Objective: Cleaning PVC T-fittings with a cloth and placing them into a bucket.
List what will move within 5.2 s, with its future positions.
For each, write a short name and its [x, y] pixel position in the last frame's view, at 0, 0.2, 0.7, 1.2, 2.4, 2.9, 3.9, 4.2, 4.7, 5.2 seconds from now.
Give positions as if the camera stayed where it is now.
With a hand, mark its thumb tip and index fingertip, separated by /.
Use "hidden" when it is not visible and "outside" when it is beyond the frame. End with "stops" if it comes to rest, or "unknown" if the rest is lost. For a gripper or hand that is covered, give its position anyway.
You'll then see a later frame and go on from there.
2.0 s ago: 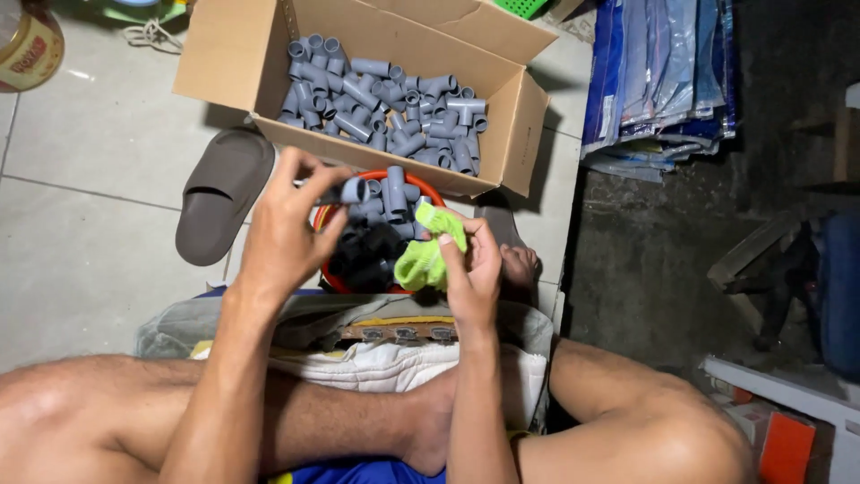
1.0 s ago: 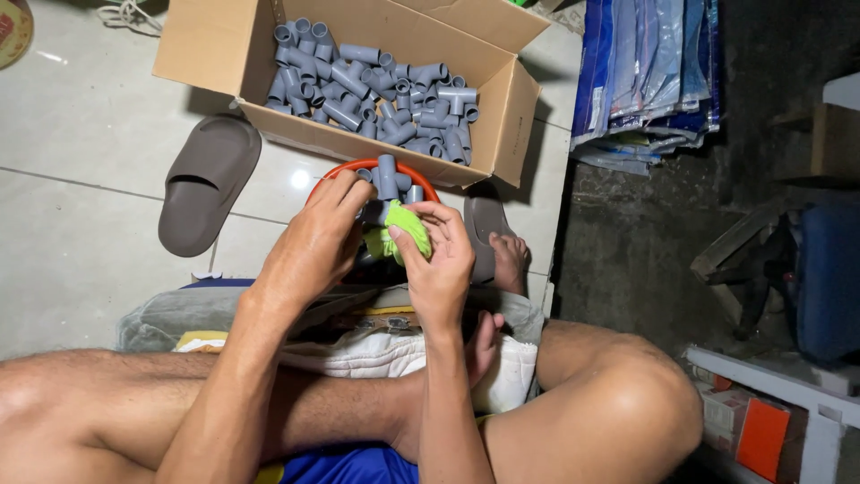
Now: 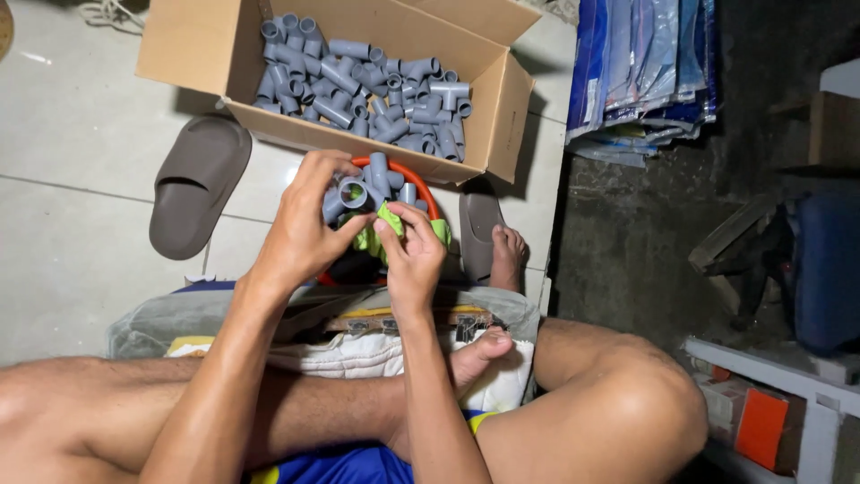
lime green cloth: [391, 225] [390, 221] [394, 229] [384, 254] [495, 230] [493, 230] [485, 223] [482, 225] [392, 255] [385, 271]
gray PVC T-fitting: [348, 196] [354, 189] [358, 196] [357, 195] [368, 253] hidden hidden hidden hidden hidden
gray PVC T-fitting: hidden hidden hidden hidden hidden hidden hidden [345, 100] [338, 214] [357, 224]
left hand: [367, 218]/[355, 172] [370, 209]/[365, 170] [374, 212]/[367, 171] [358, 213]/[347, 132] [360, 268]/[366, 244] [373, 225]/[367, 208] [339, 111]/[335, 108] [335, 122]/[338, 86] [349, 241]/[320, 202] [374, 256]/[354, 207]
right hand: [376, 221]/[388, 204] [383, 219]/[399, 203] [378, 219]/[388, 205] [387, 223]/[384, 206] [545, 215]/[540, 219] [541, 214]/[537, 216] [529, 210]/[524, 210] [525, 205]/[518, 203] [392, 243]/[408, 227] [384, 257]/[389, 262]

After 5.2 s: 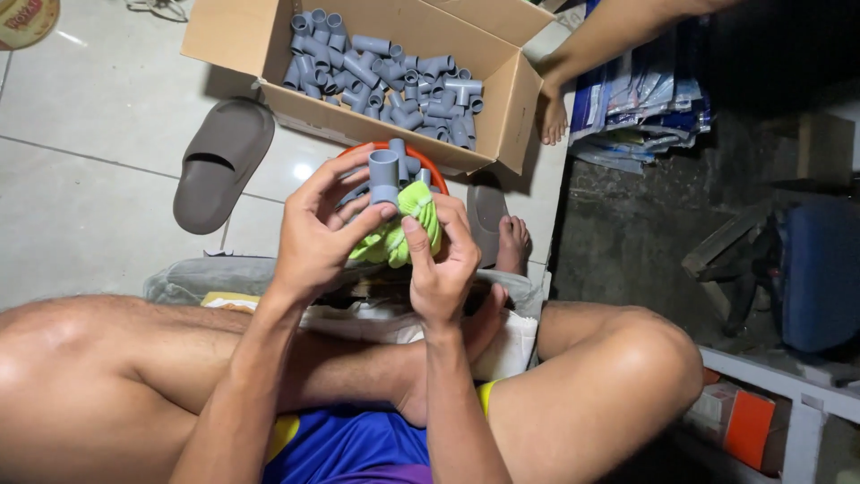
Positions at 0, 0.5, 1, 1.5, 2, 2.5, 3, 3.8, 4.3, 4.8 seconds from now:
gray PVC T-fitting: [383, 179] [382, 202] [376, 202] [379, 193] [371, 187] [383, 193] [395, 198] [383, 187] [402, 207] [383, 187]
left hand: [398, 210]/[381, 162] [398, 227]/[392, 168] [391, 224]/[387, 172] [391, 213]/[383, 167] [387, 210]/[373, 152] [397, 224]/[380, 158] [406, 227]/[390, 169] [395, 215]/[378, 156] [412, 239]/[404, 172] [392, 218]/[376, 157]
right hand: [407, 212]/[411, 218] [400, 212]/[403, 207] [390, 220]/[392, 205] [395, 214]/[397, 203] [386, 215]/[394, 198] [399, 211]/[407, 193] [411, 212]/[416, 200] [400, 218]/[405, 209] [421, 216]/[421, 207] [398, 227]/[405, 224]

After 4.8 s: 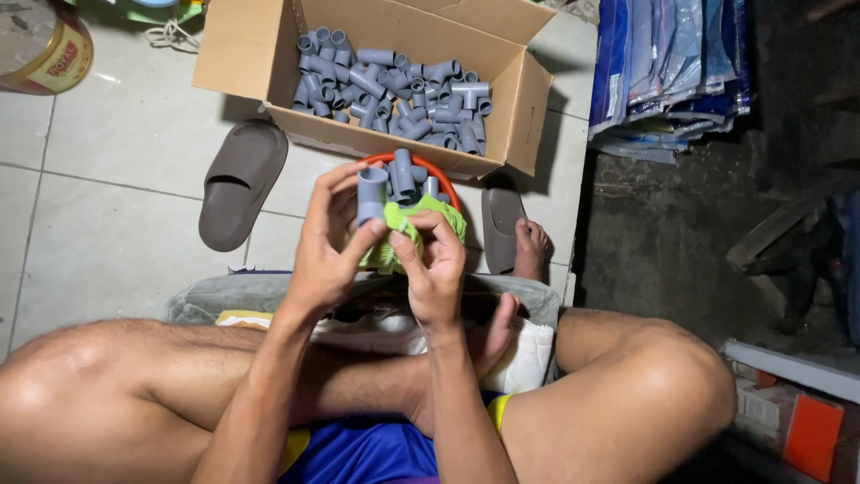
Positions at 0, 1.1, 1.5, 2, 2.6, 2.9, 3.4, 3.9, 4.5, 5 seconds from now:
lime green cloth: [411, 229] [434, 215] [404, 229] [413, 226] [422, 215] [414, 225] [415, 222] [419, 218] [432, 223] [442, 220]
gray PVC T-fitting: [372, 196] [402, 237] [379, 208] [369, 203] [389, 214] [371, 195] [383, 209] [388, 207] [371, 188] [389, 206]
left hand: [383, 226]/[364, 166] [401, 265]/[417, 210] [389, 232]/[388, 170] [376, 230]/[361, 171] [399, 242]/[365, 190] [371, 214]/[347, 190] [396, 230]/[361, 209] [405, 229]/[367, 204] [388, 204]/[370, 174] [407, 225]/[391, 193]
right hand: [393, 235]/[400, 231] [425, 224]/[411, 209] [400, 237]/[406, 229] [390, 228]/[398, 220] [415, 219]/[418, 212] [377, 231]/[383, 226] [420, 214]/[421, 211] [413, 216]/[416, 213] [387, 227]/[397, 202] [414, 217]/[417, 190]

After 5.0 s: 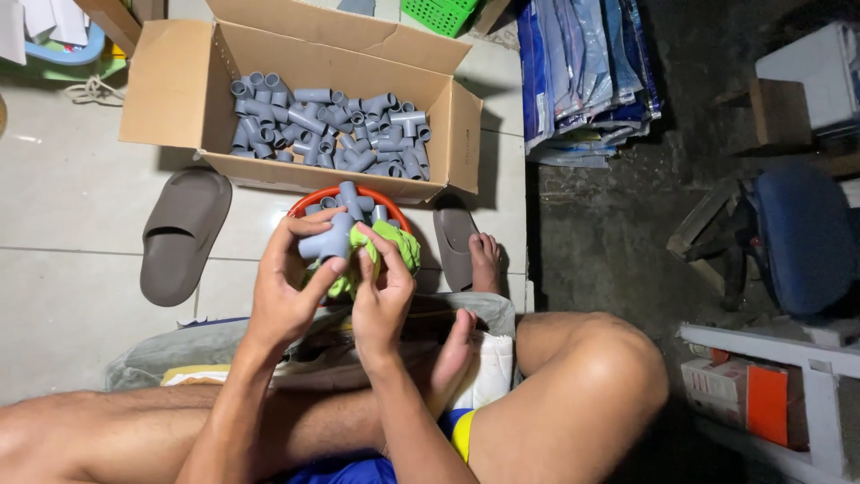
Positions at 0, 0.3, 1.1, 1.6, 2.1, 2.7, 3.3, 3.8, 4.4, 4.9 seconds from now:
lime green cloth: [384, 249] [373, 253] [331, 270] [323, 268] [322, 276] [352, 240] [356, 266] [346, 213] [365, 212] [349, 255]
gray PVC T-fitting: [329, 242] [308, 234] [362, 245] [355, 248] [356, 252] [344, 261] [325, 218] [329, 205] [330, 224] [321, 218]
left hand: [349, 259]/[330, 229] [320, 248]/[306, 227] [258, 171]/[216, 114] unknown
right hand: [357, 250]/[356, 223] [335, 260]/[333, 235] [379, 244]/[370, 233] [373, 240]/[367, 233] [375, 242]/[366, 234] [373, 244]/[369, 210] [375, 235]/[353, 218] [358, 223]/[344, 211] [373, 209]/[359, 194] [345, 265]/[341, 252]

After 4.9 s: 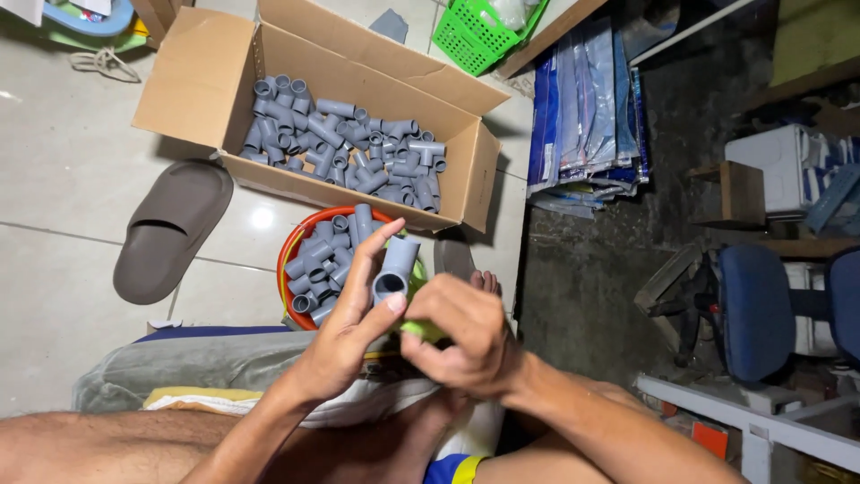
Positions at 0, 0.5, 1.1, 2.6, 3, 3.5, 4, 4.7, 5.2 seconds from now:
lime green cloth: [421, 316] [421, 274] [421, 295] [430, 288] [428, 297] [487, 318] [423, 341] [406, 280] [376, 278]
gray PVC T-fitting: [395, 273] [393, 283] [414, 274] [389, 267] [383, 270] [387, 269] [396, 259] [363, 255] [357, 246]
left hand: [397, 301]/[399, 225] [408, 320]/[399, 232] [417, 323]/[406, 238] [398, 313]/[371, 232] [397, 314]/[347, 256] [399, 309]/[358, 244] [395, 312]/[360, 224] [347, 265]/[346, 229] [337, 247]/[353, 226]
right hand: [412, 325]/[415, 314] [431, 297]/[422, 283] [438, 302]/[425, 285] [429, 297]/[427, 283] [421, 304]/[414, 287] [489, 401]/[500, 394] [438, 333]/[443, 347] [408, 263]/[399, 259] [369, 293]/[365, 296]

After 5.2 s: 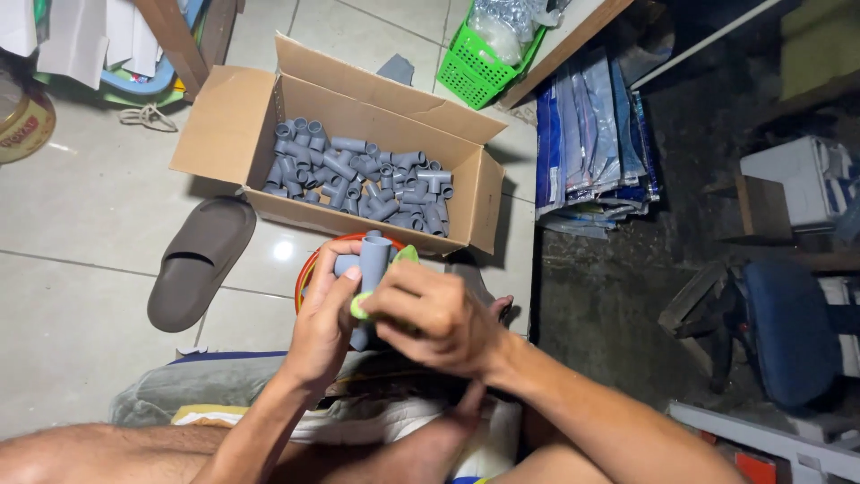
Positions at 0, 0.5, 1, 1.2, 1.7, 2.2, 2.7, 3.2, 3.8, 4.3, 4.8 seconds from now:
lime green cloth: [383, 289] [405, 293] [376, 306] [392, 308] [385, 320] [412, 285] [431, 267] [401, 275] [417, 290] [415, 281] [421, 281]
gray PVC T-fitting: [368, 262] [370, 280] [362, 284] [367, 287] [356, 274] [374, 286] [392, 283] [369, 278] [379, 290] [378, 279] [386, 276]
left hand: [350, 264]/[364, 244] [361, 273]/[370, 252] [341, 267]/[378, 263] [344, 263]/[381, 277] [348, 267]/[366, 257] [354, 269]/[400, 256] [408, 293]/[412, 252] [395, 283]/[394, 242] [395, 305]/[405, 265] [396, 291]/[403, 254] [393, 295]/[386, 237]
right hand: [377, 303]/[373, 306] [409, 270]/[405, 267] [383, 306]/[380, 306] [395, 288]/[389, 288] [390, 292]/[392, 288] [411, 268]/[403, 271] [433, 255]/[431, 246] [411, 282]/[396, 261] [417, 292]/[399, 284] [406, 286]/[401, 273] [423, 283]/[412, 274]

